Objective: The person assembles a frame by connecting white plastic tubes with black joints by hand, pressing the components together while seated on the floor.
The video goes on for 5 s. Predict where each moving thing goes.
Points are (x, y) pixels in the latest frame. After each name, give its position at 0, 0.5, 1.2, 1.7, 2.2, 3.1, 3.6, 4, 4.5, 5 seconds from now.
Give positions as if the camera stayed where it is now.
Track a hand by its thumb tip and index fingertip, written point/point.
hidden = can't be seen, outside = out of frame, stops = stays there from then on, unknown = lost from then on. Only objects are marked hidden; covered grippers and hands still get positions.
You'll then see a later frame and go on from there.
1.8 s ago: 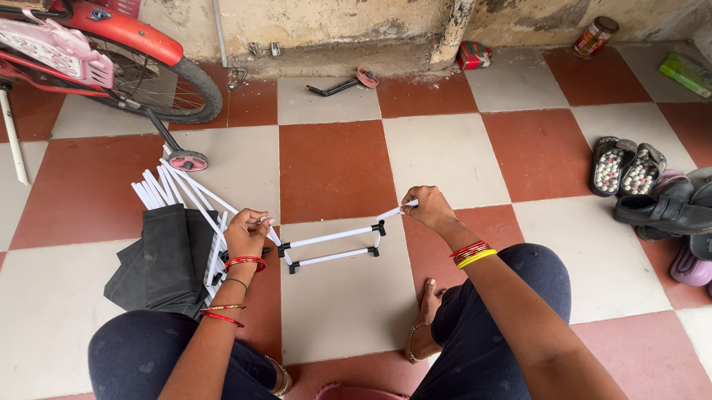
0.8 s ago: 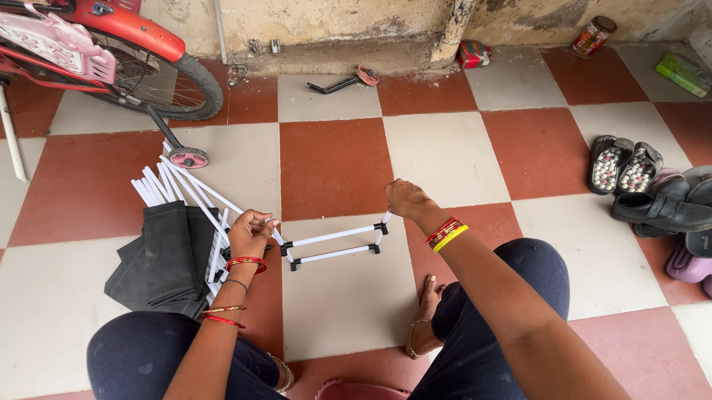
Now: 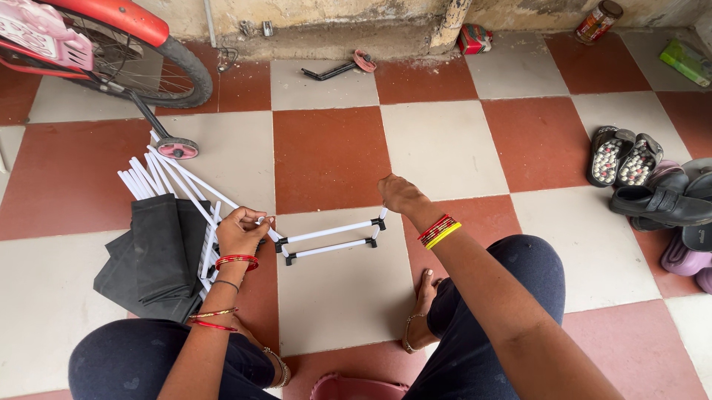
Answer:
white tube frame with black joints: (329, 232) (332, 234) (331, 232) (328, 235) (335, 218) (322, 225) (323, 222) (327, 223) (327, 220) (332, 224)
left hand: (270, 220)/(265, 217) (271, 221)/(265, 221) (269, 217)/(252, 199) (310, 254)/(311, 254) (324, 257)/(321, 265) (297, 230)/(298, 247) (289, 233)/(299, 254) (288, 235)/(296, 252) (293, 230)/(301, 249) (291, 234)/(302, 248)
right hand: (388, 203)/(391, 196) (387, 204)/(389, 197) (388, 212)/(395, 200) (389, 227)/(400, 220) (370, 243)/(374, 252) (338, 268)/(344, 264) (340, 275)/(333, 265) (338, 266)/(325, 277) (343, 277)/(341, 260) (332, 274)/(331, 272)

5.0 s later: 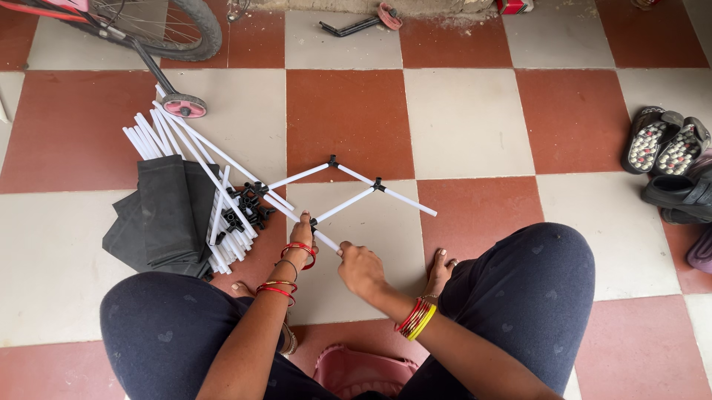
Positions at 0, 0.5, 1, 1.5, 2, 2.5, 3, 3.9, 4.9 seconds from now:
white tube frame with black joints: (346, 203) (348, 200) (349, 199) (352, 202) (348, 197) (336, 183) (337, 185) (346, 191) (347, 204)
left hand: (303, 211)/(314, 226) (305, 213)/(315, 231) (302, 208)/(310, 228) (307, 208)/(312, 227) (306, 213)/(313, 231) (306, 214)/(331, 235) (313, 215)/(333, 239) (299, 178)/(279, 153) (280, 179)/(277, 172)
right hand: (345, 256)/(343, 253) (344, 243)/(342, 256) (352, 256)/(353, 249) (351, 243)/(340, 256) (349, 230)/(349, 241) (366, 211)/(362, 210) (372, 214)/(371, 213) (401, 210)/(398, 209) (414, 188)/(414, 182)

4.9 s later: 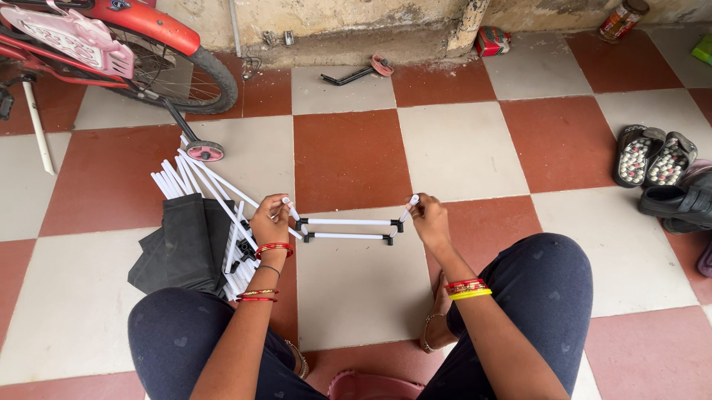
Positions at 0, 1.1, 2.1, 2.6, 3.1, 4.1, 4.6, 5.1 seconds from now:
black plastic joint: hidden hidden hidden hidden hidden hidden (275, 205) (289, 208)
left hand: (287, 204)/(284, 198) (294, 212)/(288, 207) (285, 264)/(280, 271) (264, 270)/(256, 265) (254, 266)/(248, 252) (267, 257)/(265, 260) (263, 205)/(270, 211) (278, 202)/(282, 210)
right hand: (409, 204)/(410, 200) (327, 261)/(321, 228) (335, 262)/(316, 224) (336, 253)/(316, 219) (334, 249)/(314, 216) (335, 263)/(315, 222) stops

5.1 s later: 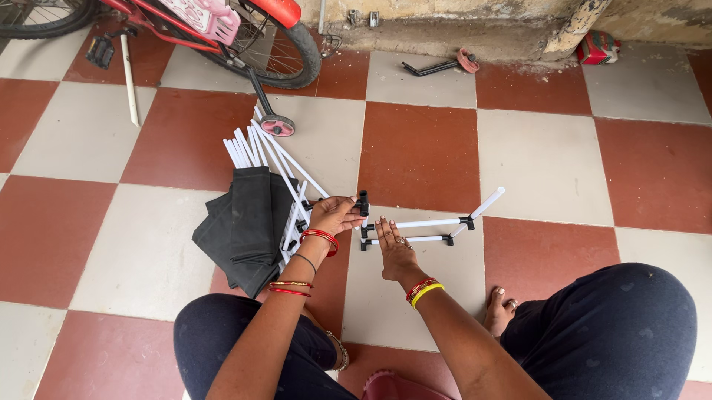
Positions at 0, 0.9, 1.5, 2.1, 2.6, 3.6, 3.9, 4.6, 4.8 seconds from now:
black plastic joint: (363, 203) (358, 203) (362, 207) (359, 204) (354, 202) stops
left hand: (354, 196)/(355, 204) (349, 196)/(351, 199) (352, 201)/(352, 202) (350, 198)/(350, 202) (344, 203)/(349, 200) (356, 215)/(358, 211) stops
right hand: (392, 268)/(379, 223) (390, 267)/(376, 222) (391, 266)/(375, 222) (374, 190)/(381, 190) (374, 200)/(370, 193) (363, 208)/(369, 207) (357, 210)/(371, 198) (348, 203)/(368, 213) (354, 209)/(369, 199)

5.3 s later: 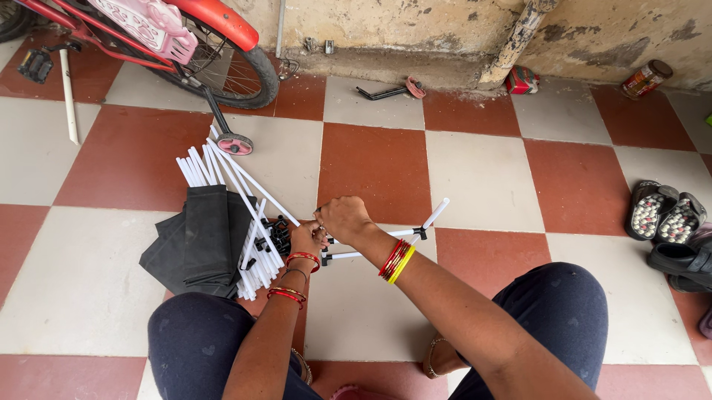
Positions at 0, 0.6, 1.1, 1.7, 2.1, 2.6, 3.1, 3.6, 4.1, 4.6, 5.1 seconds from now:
black plastic joint: (324, 217) (326, 217) (329, 216) (327, 221) (329, 223) (329, 224) (332, 219) (331, 222) (331, 222) (343, 222) (349, 214)
left hand: (325, 229)/(326, 230) (327, 229)/(331, 227) (324, 230)/(325, 222) (322, 230)/(328, 226) (326, 231)/(331, 229) (325, 231)/(332, 226) (336, 232)/(332, 213) (324, 222)/(329, 214) (294, 247)/(292, 247) (275, 272)/(279, 266) (272, 275)/(255, 252)
right hand: (332, 222)/(336, 223) (334, 223)/(321, 209) (327, 217)/(328, 213) (343, 217)/(343, 206) (362, 266)/(354, 237) (365, 266)/(356, 236) (366, 270)/(357, 235) (361, 270)/(354, 235) (359, 272)/(354, 235) (364, 265)/(359, 232) (367, 256)/(358, 226)

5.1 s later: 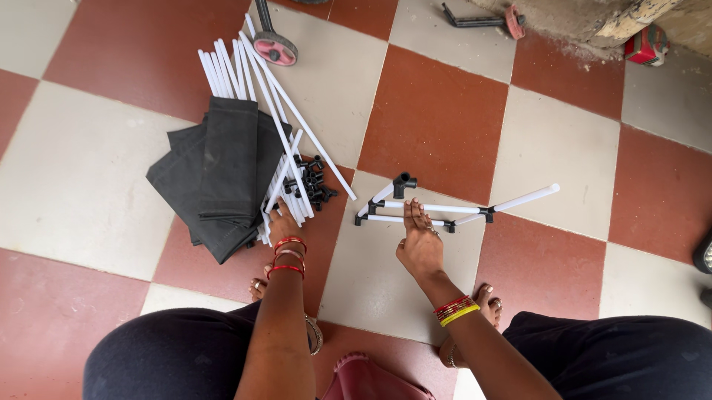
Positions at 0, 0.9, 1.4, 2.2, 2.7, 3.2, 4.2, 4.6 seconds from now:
white tube frame with black joints: (431, 208) (432, 208) (431, 212) (437, 215) (450, 221) (441, 222) stops
black plastic joint: hidden hidden (344, 165) (411, 163) (414, 175) (430, 176) (535, 195) (531, 197)
left hand: (292, 225)/(277, 195) (289, 223)/(287, 214) (346, 173)/(346, 162) (412, 155)/(406, 154) (414, 169)/(413, 167) (414, 174)/(397, 151) (391, 159)/(387, 173) (392, 161)/(389, 175)
right hand: (411, 240)/(410, 202) (413, 243)/(410, 202) (406, 247)/(408, 205) (400, 245)/(403, 205) (421, 193)/(433, 167) (431, 181)/(433, 168) (542, 204)/(544, 191) (542, 205)/(539, 191)

